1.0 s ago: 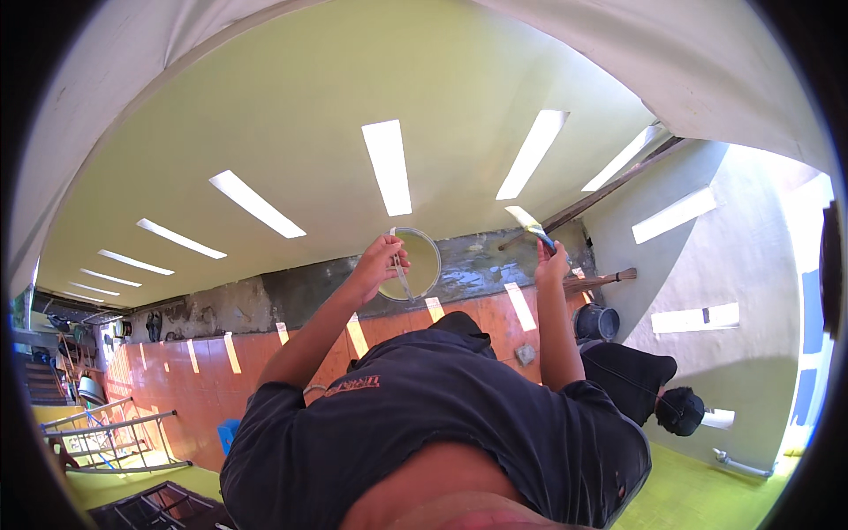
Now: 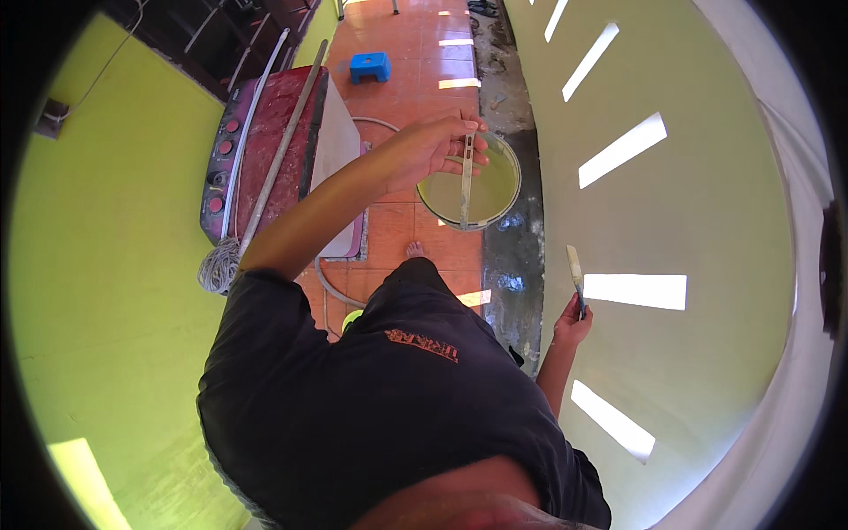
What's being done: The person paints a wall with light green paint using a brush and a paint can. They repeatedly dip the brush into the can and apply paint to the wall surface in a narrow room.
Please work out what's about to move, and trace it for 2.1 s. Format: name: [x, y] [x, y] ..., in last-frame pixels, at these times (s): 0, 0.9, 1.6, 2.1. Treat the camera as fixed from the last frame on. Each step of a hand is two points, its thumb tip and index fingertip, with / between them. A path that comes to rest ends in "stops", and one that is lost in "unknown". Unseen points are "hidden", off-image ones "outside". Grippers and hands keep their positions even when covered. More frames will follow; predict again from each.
blue paint can with light green paint: [469, 182] [231, 110] [240, 102] [251, 126]
paintbrush with blue handle: [578, 281] [407, 86] [306, 52] [262, 87]
left hand: [471, 125]/[483, 131] [199, 71]/[208, 71] [206, 105]/[215, 99] [231, 157]/[232, 159]
right hand: [587, 306]/[581, 303] [435, 87]/[429, 91] [328, 36]/[325, 44] [283, 67]/[284, 73]

